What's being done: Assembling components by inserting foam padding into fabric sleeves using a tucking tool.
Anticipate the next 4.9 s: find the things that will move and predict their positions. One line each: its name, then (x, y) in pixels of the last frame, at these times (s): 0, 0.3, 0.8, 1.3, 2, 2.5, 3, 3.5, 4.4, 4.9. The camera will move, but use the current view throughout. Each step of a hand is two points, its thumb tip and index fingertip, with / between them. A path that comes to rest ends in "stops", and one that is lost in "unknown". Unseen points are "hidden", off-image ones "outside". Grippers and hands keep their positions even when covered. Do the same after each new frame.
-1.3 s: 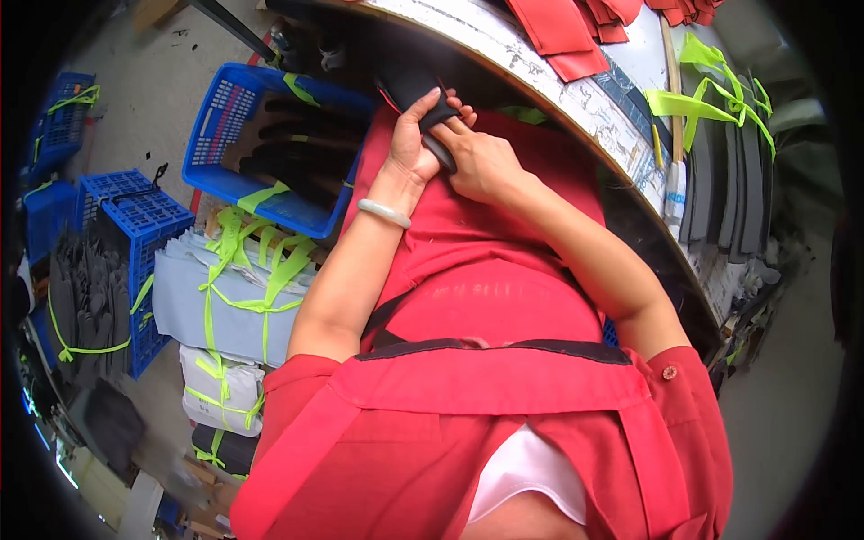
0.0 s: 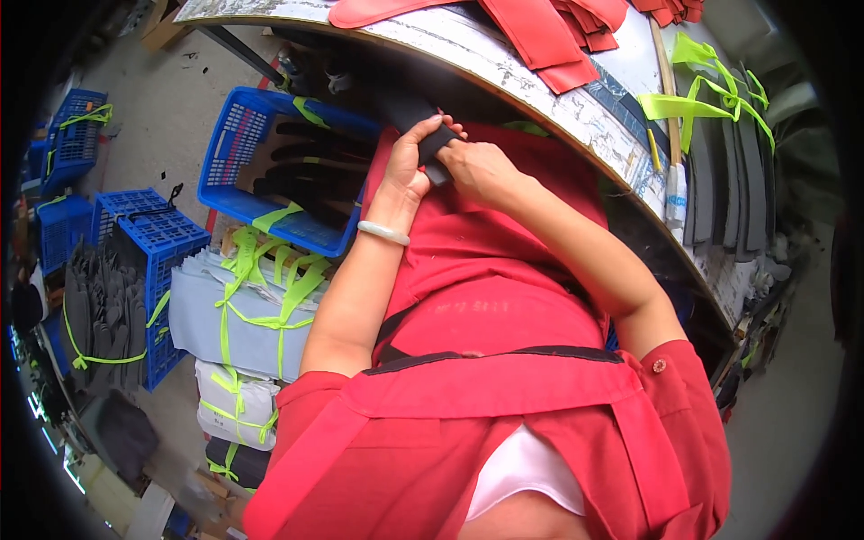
black and red padded strap sleeve: (394, 97) (400, 99) (384, 102) (390, 80) (453, 40) (337, 79) (305, 135) (322, 119) (322, 160) (326, 168)
gray foam padding strip: (436, 173) (423, 159) hidden hidden hidden hidden hidden hidden hidden hidden
left hand: (434, 117)/(440, 115) (428, 117)/(443, 112) (405, 115)/(419, 112) (423, 190)/(446, 183) (462, 187)/(464, 219) (406, 147)/(412, 132) (387, 144)/(397, 141) (400, 154)/(405, 149) (325, 141)/(322, 130) (278, 123)/(285, 120)
right hand: (455, 167)/(444, 159) (453, 163)/(433, 149) (428, 162)/(421, 159) (377, 152)/(364, 155) (429, 59)/(423, 72) (417, 137)/(395, 99) (439, 168)/(429, 151) (426, 220)/(433, 225) (424, 208)/(448, 210) (436, 222)/(462, 218)

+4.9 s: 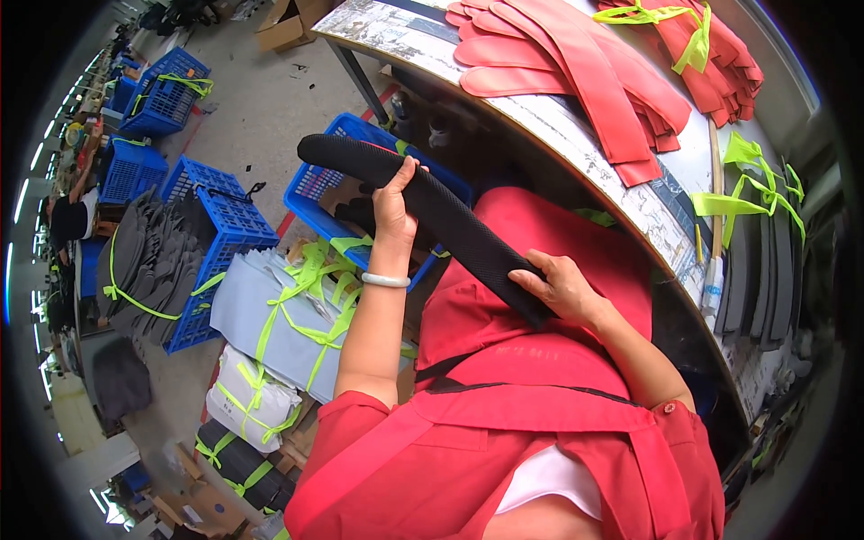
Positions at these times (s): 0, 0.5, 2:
black and red padded strap sleeve: (437, 209) (415, 169) (506, 295)
left hand: (404, 159)/(408, 159) (370, 79)/(381, 89) (553, 236)/(561, 236)
right hand: (517, 275)/(536, 279) (492, 281)/(498, 283) (684, 207)/(691, 205)

